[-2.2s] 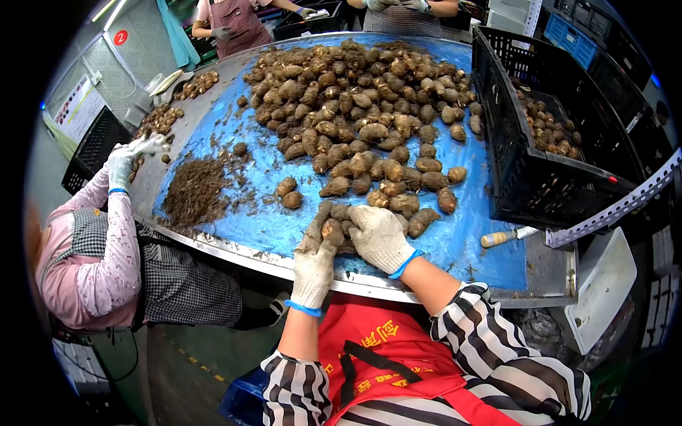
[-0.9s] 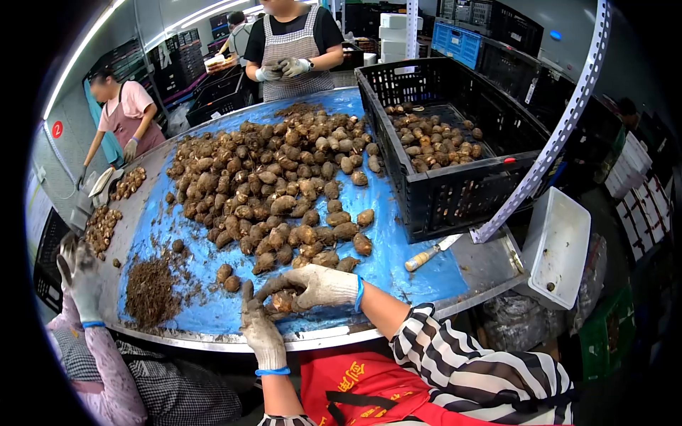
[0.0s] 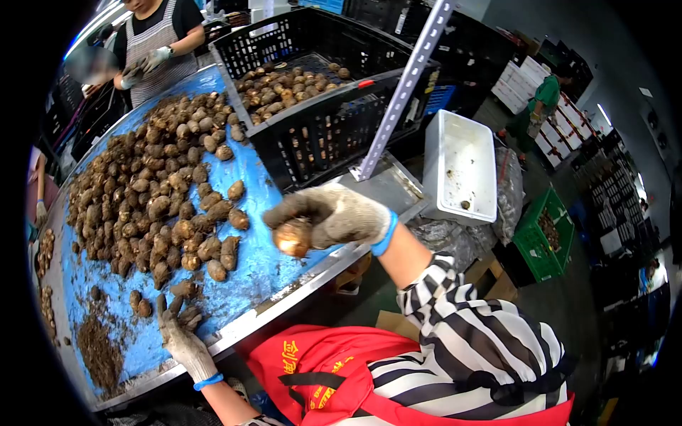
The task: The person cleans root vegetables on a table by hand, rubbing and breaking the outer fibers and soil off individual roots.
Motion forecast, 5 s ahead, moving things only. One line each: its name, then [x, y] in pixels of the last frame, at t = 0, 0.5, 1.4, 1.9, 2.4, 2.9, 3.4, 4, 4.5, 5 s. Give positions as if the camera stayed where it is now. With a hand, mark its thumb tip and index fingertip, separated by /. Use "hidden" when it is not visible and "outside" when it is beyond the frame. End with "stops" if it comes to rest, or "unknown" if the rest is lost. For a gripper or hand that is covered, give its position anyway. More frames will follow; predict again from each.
brown taro root: [291, 237] [416, 188] hidden hidden hidden hidden hidden hidden hidden hidden
brown taro root: [184, 289] [184, 289] [184, 289] [182, 288] [191, 294] [184, 294] [177, 303] [187, 296] [182, 298] [180, 300]
left hand: [165, 311]/[160, 295] [165, 311]/[161, 296] [172, 315]/[154, 303] [181, 317]/[156, 297] [185, 308]/[163, 292] [184, 312]/[170, 298] [169, 318]/[161, 299] [181, 310]/[171, 294] stops
right hand: [315, 247]/[269, 218] [431, 202]/[409, 172] [350, 195]/[334, 181] [187, 294]/[180, 292] [176, 298]/[167, 288] [179, 297]/[167, 285] [179, 298]/[173, 299] [183, 304]/[175, 302] [176, 300]/[172, 289] [183, 312]/[179, 311]

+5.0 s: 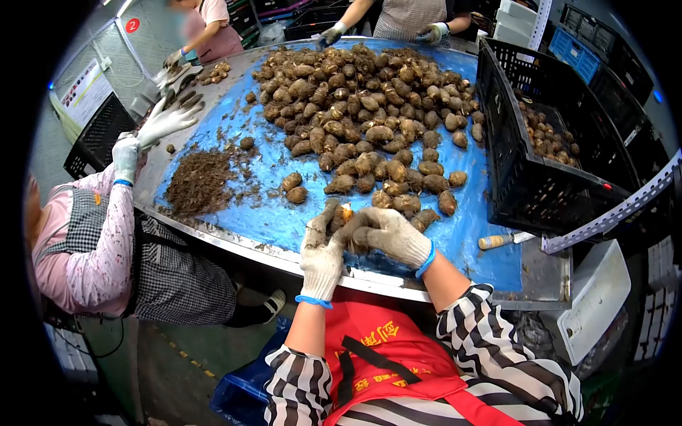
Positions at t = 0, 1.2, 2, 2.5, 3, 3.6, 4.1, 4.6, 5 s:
brown taro root: [342, 218] [343, 219] [336, 213] [347, 224] [365, 241] [367, 249] [375, 251] [373, 248] [356, 212]
left hand: [345, 230]/[333, 204] [332, 224]/[343, 205] [331, 228]/[334, 210] [349, 234]/[341, 207] [348, 233]/[356, 225] [348, 235]/[360, 232] [355, 233]/[364, 233] [358, 228]/[363, 229] [339, 220]/[345, 202]
right hand: [354, 234]/[348, 229] [363, 216]/[357, 206] [365, 217]/[362, 197] [362, 222]/[353, 203] [385, 214]/[369, 198] [383, 222]/[378, 212] [382, 224]/[380, 220] [375, 231]/[380, 226] [376, 227]/[384, 218]

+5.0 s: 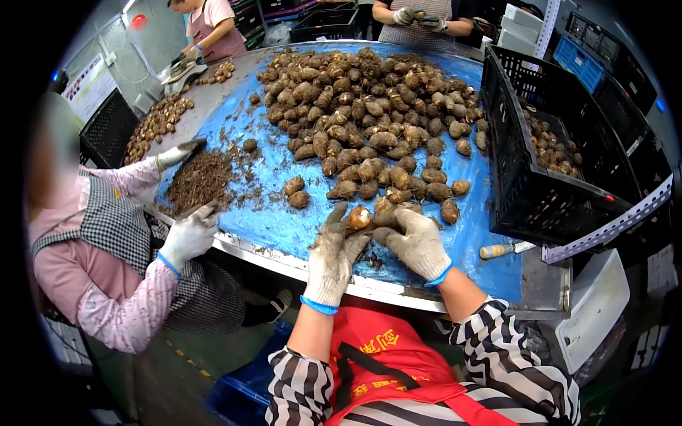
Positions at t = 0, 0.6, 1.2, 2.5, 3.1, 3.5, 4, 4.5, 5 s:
brown taro root: [358, 219] [346, 219] [360, 235] [364, 246] [357, 236] [357, 242] [353, 237] stops
left hand: [341, 227]/[347, 208] [348, 238]/[353, 212] [364, 240]/[372, 215] [379, 265]/[361, 209] [366, 248]/[361, 211] [363, 251]/[364, 216] [352, 240]/[373, 221] [344, 230]/[365, 224] [347, 228]/[367, 225]
right hand: [379, 235]/[386, 226] [386, 235]/[389, 224] [386, 236]/[389, 227] [378, 248]/[367, 226] [374, 237]/[386, 233] [381, 236]/[375, 228] [375, 235]/[373, 220] [379, 237]/[377, 222] [378, 240]/[382, 228]

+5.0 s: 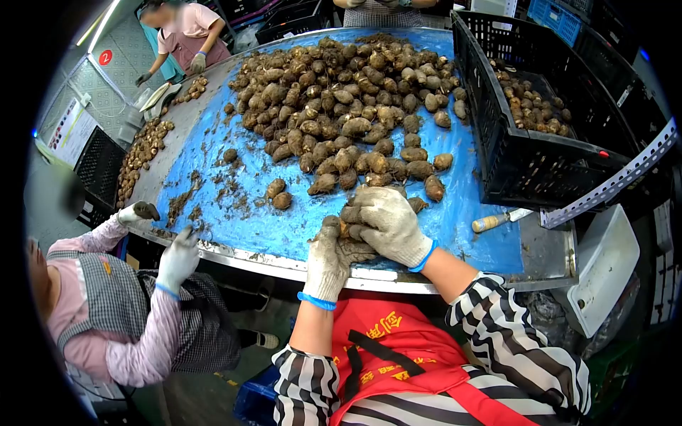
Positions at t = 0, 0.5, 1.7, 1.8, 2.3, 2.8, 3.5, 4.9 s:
brown taro root: [343, 228] [344, 227] hidden hidden hidden [245, 138] stops
left hand: [328, 222]/[349, 216] [333, 219]/[351, 219] [386, 258]/[401, 242] [397, 240]/[403, 220] [197, 133]/[209, 121] [359, 201]/[348, 176] [363, 217]/[355, 191] [359, 230]/[350, 200]
right hand: [358, 231]/[359, 218] [361, 234]/[358, 216] [391, 195]/[395, 189] [390, 197]/[396, 191] [403, 185]/[404, 182] [402, 186]/[405, 177] [394, 190]/[394, 183] [368, 217]/[371, 207]

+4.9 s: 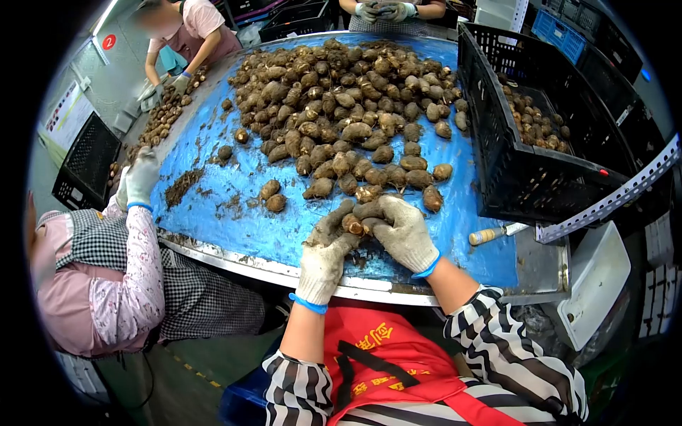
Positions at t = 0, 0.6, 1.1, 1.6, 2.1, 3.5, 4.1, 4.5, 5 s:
brown taro root: [353, 224] [354, 233] [352, 239] [359, 234] [377, 227] [361, 225] [356, 222] [367, 231] [383, 242]
left hand: [356, 238]/[348, 206] [366, 245]/[338, 196] [370, 246]/[341, 199] [374, 250]/[344, 198] [347, 231]/[348, 221] [375, 242]/[351, 203] [360, 233]/[347, 207] [375, 258]/[377, 238] [380, 260]/[378, 222]
right hand: [367, 226]/[370, 215] [362, 232]/[356, 221] [356, 236]/[343, 226] [364, 234]/[363, 223] [384, 201]/[375, 191] [369, 220]/[357, 205] [364, 229]/[352, 198] [369, 231]/[355, 212] [405, 193]/[380, 176]

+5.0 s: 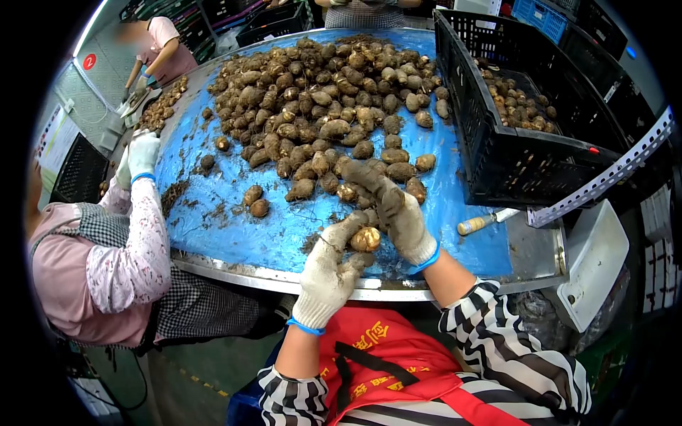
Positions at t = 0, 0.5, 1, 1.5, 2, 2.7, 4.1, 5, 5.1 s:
brown taro root: [365, 240] [337, 227] [339, 230] [340, 234] [346, 239] [288, 193] hidden hidden hidden
brown taro root: hidden hidden hidden hidden hidden [368, 204] [338, 210] [513, 58] [520, 88]
left hand: [364, 258]/[358, 220] [342, 242]/[322, 204] [346, 247]/[334, 211] [342, 246]/[324, 209] [359, 256]/[325, 199] [279, 207]/[291, 186] [340, 231]/[325, 196] [314, 237]/[312, 220] [315, 237]/[312, 221]
right hand: [382, 188]/[356, 172] [350, 229]/[335, 207] [356, 218]/[347, 210] [351, 229]/[341, 217] [355, 219]/[349, 209] [366, 200]/[360, 194] [353, 218]/[349, 200] [438, 114]/[413, 78] [394, 181]/[384, 154]

